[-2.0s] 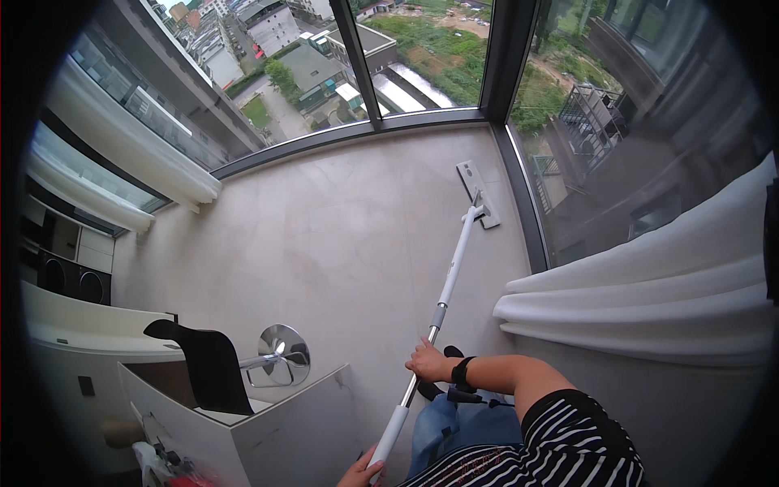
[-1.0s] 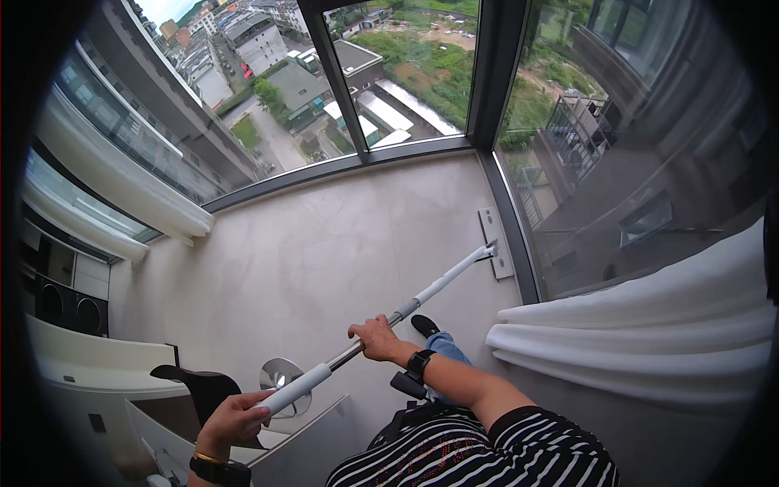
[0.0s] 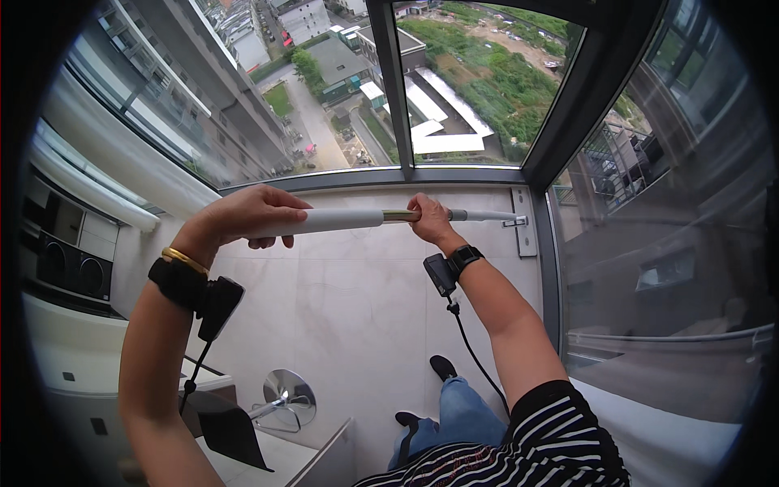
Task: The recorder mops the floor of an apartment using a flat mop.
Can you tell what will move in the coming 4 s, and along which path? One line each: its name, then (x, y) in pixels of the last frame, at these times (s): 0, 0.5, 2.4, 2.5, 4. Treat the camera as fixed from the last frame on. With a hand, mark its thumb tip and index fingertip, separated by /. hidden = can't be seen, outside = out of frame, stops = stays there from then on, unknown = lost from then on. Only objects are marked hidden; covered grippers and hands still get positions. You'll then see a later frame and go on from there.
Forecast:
white flat mop: (456, 215) (403, 236) (318, 177) (323, 169) (394, 92)
left hand: (302, 223)/(307, 217) (221, 272)/(256, 254) (170, 188)/(180, 166) (175, 175)/(186, 153) (246, 36)/(268, 24)
right hand: (406, 216)/(411, 210) (374, 241)/(374, 240) (293, 200)/(302, 207) (296, 190)/(307, 198) (349, 125)/(356, 132)

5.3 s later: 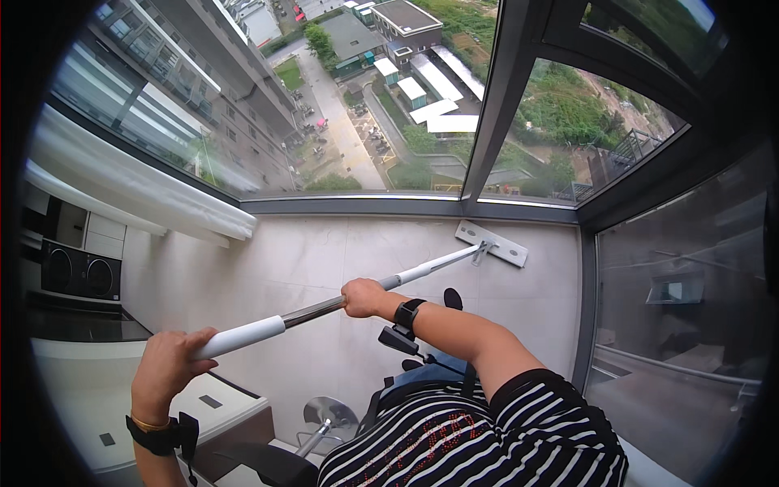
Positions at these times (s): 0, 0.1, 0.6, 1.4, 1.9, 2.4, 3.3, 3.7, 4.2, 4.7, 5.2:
white flat mop: (389, 282) (362, 303) (342, 340) (356, 349) (374, 350) (564, 328) (619, 389) (610, 363) (512, 435) (454, 429) (486, 464)
left hand: (213, 367)/(211, 340) (218, 411)/(209, 387) outside/(237, 456) (283, 485)/(268, 468) outside outside outside outside/(582, 476) outside outside outside
right hand: (346, 305)/(351, 304) (328, 331)/(332, 329) (328, 373)/(330, 368) (347, 380)/(347, 375) (362, 385)/(360, 382) (520, 370)/(520, 367) (560, 394)/(572, 387) (561, 361)/(566, 359) (490, 443)/(489, 442) (455, 439)/(454, 435) (508, 485)/(502, 484)

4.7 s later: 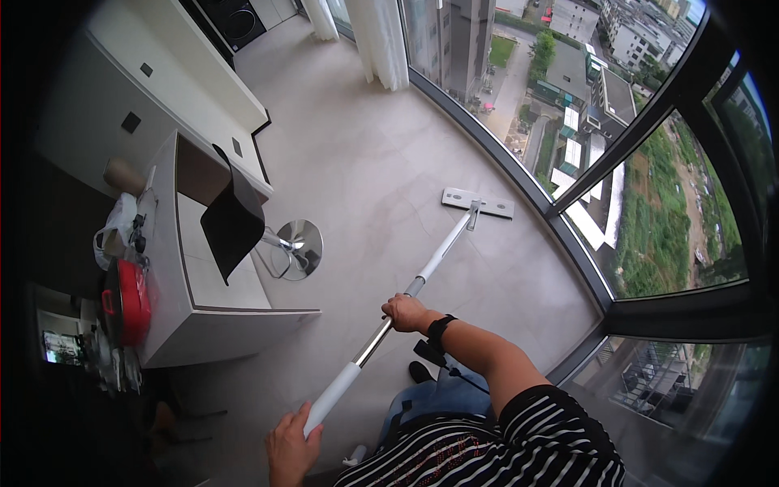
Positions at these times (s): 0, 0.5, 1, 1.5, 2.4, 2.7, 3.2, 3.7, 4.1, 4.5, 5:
white flat mop: (415, 287) (384, 368) (399, 220) (382, 326) (358, 160) (372, 305) (328, 147) (366, 244) (471, 371) (392, 258) (521, 401)
left hand: (323, 430)/(306, 405) outside (371, 346)/(378, 349) (355, 476)/(362, 471) (357, 250)/(367, 253) (368, 407)/(382, 411) (361, 200)/(370, 206) (432, 353)/(443, 346) (571, 483)/(567, 473) (495, 345)/(477, 344) (662, 423)/(653, 424)
right hand: (389, 318)/(391, 316) (368, 418)/(366, 411) (393, 257)/(391, 250) (382, 395)/(376, 389) (371, 216)/(363, 216) (396, 352)/(381, 368) (357, 180)/(347, 179) (401, 281)/(397, 288) (505, 403)/(499, 407) (423, 281)/(414, 279) (571, 397)/(566, 401)

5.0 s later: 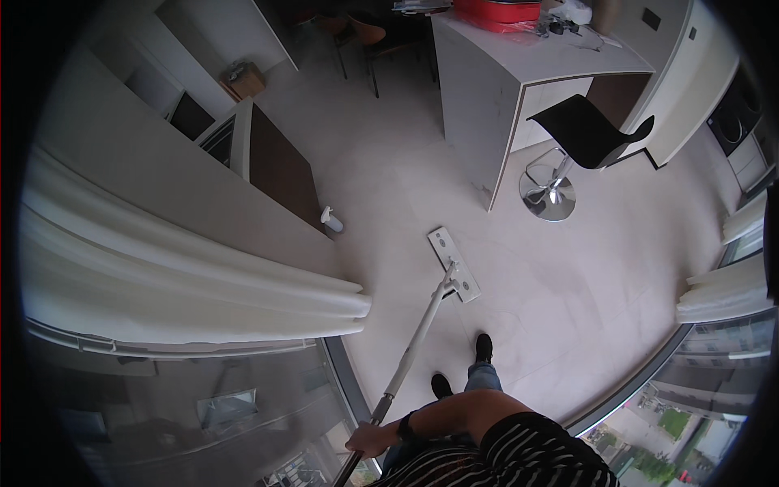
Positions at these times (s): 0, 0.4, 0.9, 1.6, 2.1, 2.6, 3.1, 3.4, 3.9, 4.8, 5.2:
white flat mop: (382, 408) (397, 244) (390, 207) (381, 386) (323, 420) (413, 369) (546, 341) (410, 394) (581, 358) (484, 259) (522, 277)
left hand: outside (382, 366)/(392, 363) (391, 312)/(398, 304) outside outside (167, 413)/(156, 408) (426, 450)/(422, 423) (195, 486)/(185, 459) (462, 383)/(464, 347) (319, 116)/(343, 113) (399, 99)/(410, 97)
right hand: (365, 455)/(362, 449) (402, 291)/(396, 281) (410, 261)/(386, 251) (379, 419)/(379, 418) (304, 451)/(305, 447) (362, 385)/(364, 382) (512, 365)/(512, 362) (360, 414)/(363, 411) (532, 360)/(532, 356) (435, 236)/(441, 234) (482, 249)/(486, 250)

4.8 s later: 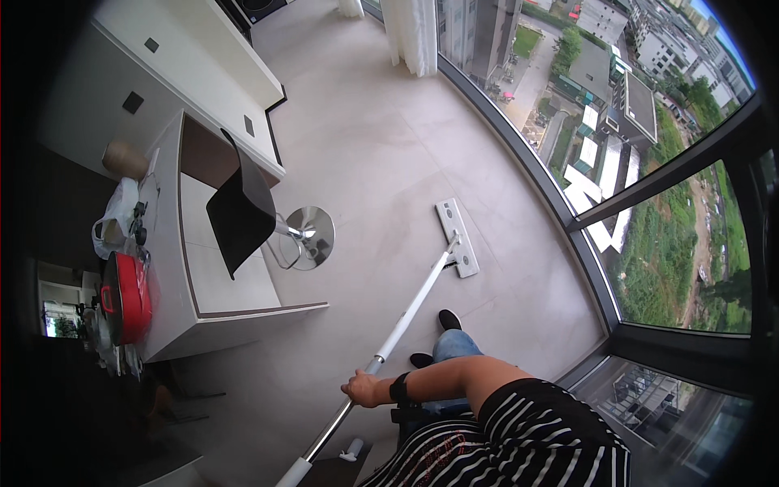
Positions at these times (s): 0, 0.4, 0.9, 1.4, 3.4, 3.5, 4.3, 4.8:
white flat mop: (375, 364) (390, 334) (421, 346) (341, 383) (368, 258) (367, 255) (358, 153) (360, 56)
left hand: outside (249, 470)/(242, 456) (302, 461)/(296, 441) (162, 420)/(154, 403) (347, 410)/(358, 409) (347, 409)/(359, 408) (343, 267)/(361, 266) (364, 97)/(372, 99)
right hand: (357, 402)/(355, 395) (365, 364)/(365, 358) (399, 371)/(401, 367) (304, 395)/(308, 389) (382, 343)/(351, 344) (381, 334)/(353, 339) (366, 221)/(351, 229) (374, 90)/(365, 92)

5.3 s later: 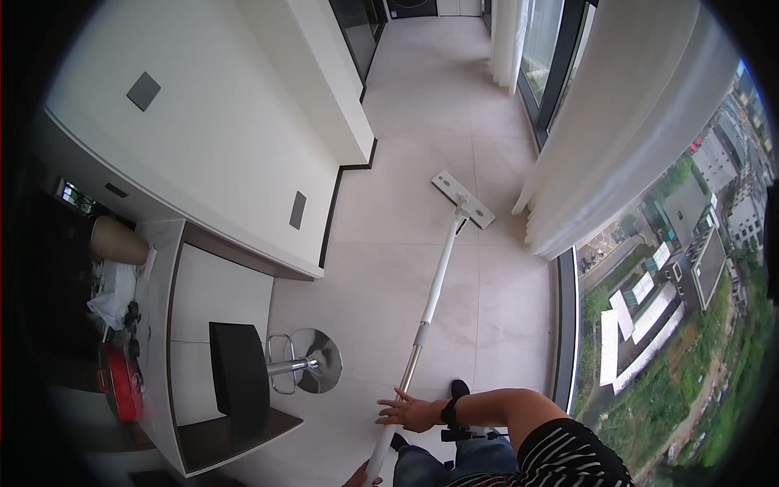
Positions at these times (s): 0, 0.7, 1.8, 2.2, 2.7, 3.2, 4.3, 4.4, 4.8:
white flat mop: (421, 335) (401, 232) (358, 313) (367, 451) (472, 257) (416, 334) (391, 219) (400, 213) (428, 84)
left hand: (370, 467)/(376, 461) (402, 339)/(412, 343) (370, 450)/(383, 445) outside (432, 371)/(438, 381) outside (334, 313)/(350, 327) (339, 283)/(355, 296) (405, 129)/(413, 134)
right hand: (403, 423)/(378, 422) (421, 296)/(407, 277) (381, 357)/(374, 349) outside (464, 320)/(459, 300) (391, 424)/(375, 405) (383, 296)/(365, 301) (392, 273)/(386, 277) (431, 124)/(424, 121)

